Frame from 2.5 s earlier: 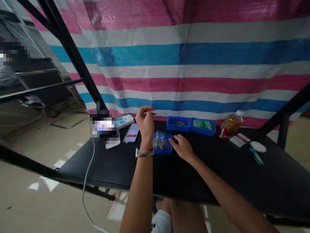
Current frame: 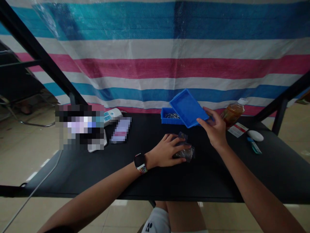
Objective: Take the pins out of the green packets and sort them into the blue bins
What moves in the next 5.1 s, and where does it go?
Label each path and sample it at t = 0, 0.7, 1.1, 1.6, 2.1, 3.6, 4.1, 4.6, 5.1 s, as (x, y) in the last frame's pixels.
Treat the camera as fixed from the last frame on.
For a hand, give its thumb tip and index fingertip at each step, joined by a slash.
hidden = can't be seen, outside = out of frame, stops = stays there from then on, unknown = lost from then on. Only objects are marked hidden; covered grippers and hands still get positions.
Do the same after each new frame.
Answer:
blue plastic bin: (189, 108) (177, 122) (169, 120) (144, 115) (146, 115) stops
blue plastic bin: (171, 116) (171, 116) (171, 116) (171, 116) (171, 116) (175, 130) (190, 117) (184, 127) (182, 133)
bunch of clear plastic packets: (185, 150) (180, 153) (180, 153) (180, 153) (180, 153) (180, 153) (185, 153) (186, 156) (187, 157)
bunch of loose metal pins: (171, 116) (171, 116) (171, 116) (171, 116) (171, 116) (176, 129) (189, 118) (185, 128) (183, 131)
left hand: (186, 162)/(191, 148) (170, 136)/(161, 117) (161, 129)/(158, 125) (139, 121)/(139, 117) (143, 122)/(147, 119) (162, 125)/(163, 130) (179, 160)/(185, 141) (175, 156)/(176, 152) (165, 138)/(165, 137)
right hand: (197, 119)/(203, 109) (194, 120)/(193, 123) (192, 122)/(189, 119) (192, 124)/(188, 123) (185, 131)/(179, 121) (189, 130)/(188, 120) (201, 123)/(201, 114) (194, 134)/(196, 120) (191, 144)/(193, 127)

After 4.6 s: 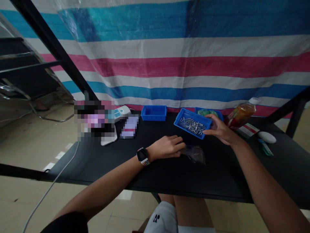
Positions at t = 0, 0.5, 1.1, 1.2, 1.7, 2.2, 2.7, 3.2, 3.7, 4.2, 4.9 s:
blue plastic bin: (193, 124) (190, 129) (191, 128) (191, 128) (200, 119) (185, 113) (176, 113) stops
bunch of loose metal pins: (192, 126) (190, 129) (186, 143) (187, 144) stops
left hand: (182, 153)/(183, 149) (173, 135)/(172, 134) (174, 135)/(174, 132) (177, 139)/(178, 135) (184, 150)/(185, 132) (183, 149)/(184, 135) (183, 149)/(183, 137) stops
right hand: (202, 132)/(204, 119) (199, 141)/(201, 125) (202, 143)/(199, 132) (203, 143)/(199, 131) (205, 133)/(206, 120) (194, 108)/(197, 103) (186, 107)/(184, 103) (178, 111)/(176, 109) (172, 118)/(166, 116) (161, 117)/(156, 115) (195, 111)/(192, 105)

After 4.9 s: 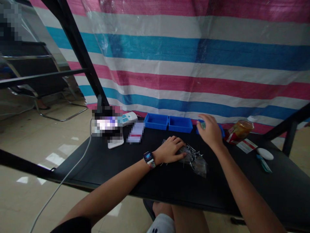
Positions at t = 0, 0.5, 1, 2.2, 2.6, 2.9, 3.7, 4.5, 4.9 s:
blue plastic bin: (210, 129) (210, 129) (215, 129) (224, 143) (235, 147) (231, 143) (222, 131) (207, 127) (206, 127)
bunch of green packets: (203, 125) (203, 125) (210, 126) (208, 138) (215, 142) (206, 148) (205, 151) stops
right hand: (199, 122)/(197, 117) (236, 129)/(230, 129) (221, 130)/(221, 129) (221, 142)/(217, 143) (220, 149)/(224, 141) (217, 155)/(221, 144) (229, 133)/(232, 130) (217, 122)/(214, 127) (217, 123)/(213, 123)

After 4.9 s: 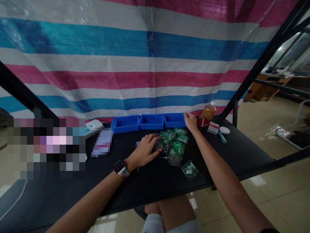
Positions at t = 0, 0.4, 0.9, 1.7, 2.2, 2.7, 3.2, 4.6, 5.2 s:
bunch of clear plastic packets: (173, 159) (173, 159) (173, 159) (166, 152) (161, 154) (155, 156) (148, 167) (143, 156) (158, 169)
bunch of loose metal pins: (165, 150) (165, 150) (165, 150) (162, 155) (157, 155) (152, 159) (146, 168) (132, 156) (152, 172)
bunch of green packets: (175, 141) (175, 141) (175, 141) (174, 144) (166, 140) (171, 143) (171, 147) (153, 145) (150, 149)
left hand: (161, 150)/(162, 139) (161, 150)/(163, 140) (161, 152)/(163, 140) (161, 146)/(163, 137) (160, 144)/(162, 138) (155, 143)/(162, 136) (158, 144)/(160, 138) (175, 177)/(179, 158) (159, 150)/(159, 149)
right hand: (185, 114)/(183, 115) (158, 126)/(158, 123) (161, 126)/(157, 118) (175, 160)/(174, 135) (168, 151)/(162, 143) (166, 168)/(159, 145) (140, 176)/(151, 147) (161, 143)/(157, 139) (162, 139)/(156, 134)

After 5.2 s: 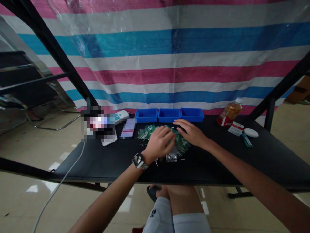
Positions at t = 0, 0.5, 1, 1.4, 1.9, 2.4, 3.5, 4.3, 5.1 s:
bunch of clear plastic packets: (171, 155) (164, 153) (175, 154) (173, 155) (168, 144) (162, 145) (157, 150) (167, 150) (179, 153)
bunch of loose metal pins: (166, 157) (159, 158) (172, 157) (164, 155) (162, 152) (152, 153) (153, 155) (157, 152) hidden
bunch of green packets: (166, 137) (165, 135) (159, 132) (165, 133) (162, 133) (156, 136) (157, 138) (160, 138) (162, 132)
single metal pin: hidden hidden (116, 170) (116, 170) (116, 170) (116, 170) (127, 161) hidden hidden
left hand: (174, 138)/(174, 138) (157, 143)/(159, 132) (174, 140)/(165, 127) (159, 135)/(160, 125) (160, 140)/(157, 129) (166, 172)/(179, 161) (126, 163)/(127, 162) (150, 148)/(153, 144) (180, 146)/(174, 131)
right hand: (177, 130)/(172, 125) (174, 157)/(171, 139) (171, 139)/(168, 137) (176, 151)/(173, 136) (170, 147)/(166, 133) (171, 145)/(167, 132) (169, 155)/(163, 138) (172, 150)/(164, 137) (176, 123)/(173, 115)

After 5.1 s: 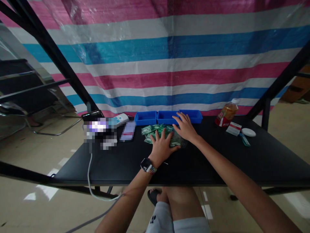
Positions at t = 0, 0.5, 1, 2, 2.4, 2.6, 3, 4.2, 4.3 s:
bunch of green packets: (161, 134) (164, 133) (166, 135) (167, 138) stops
left hand: (179, 147)/(173, 132) (177, 140)/(171, 131) (164, 134)/(166, 129) (166, 143)/(166, 132) (168, 142)/(168, 133) (160, 132)/(162, 128) (155, 122)/(156, 114) (156, 120)/(158, 116) (157, 119)/(157, 113)
right hand: (174, 124)/(172, 117) (160, 169)/(164, 166) (170, 155)/(171, 156) (174, 136)/(173, 137) (178, 133)/(178, 134) (180, 127)/(180, 128) (177, 121)/(175, 121) (183, 119)/(181, 119) (182, 118)/(181, 118)

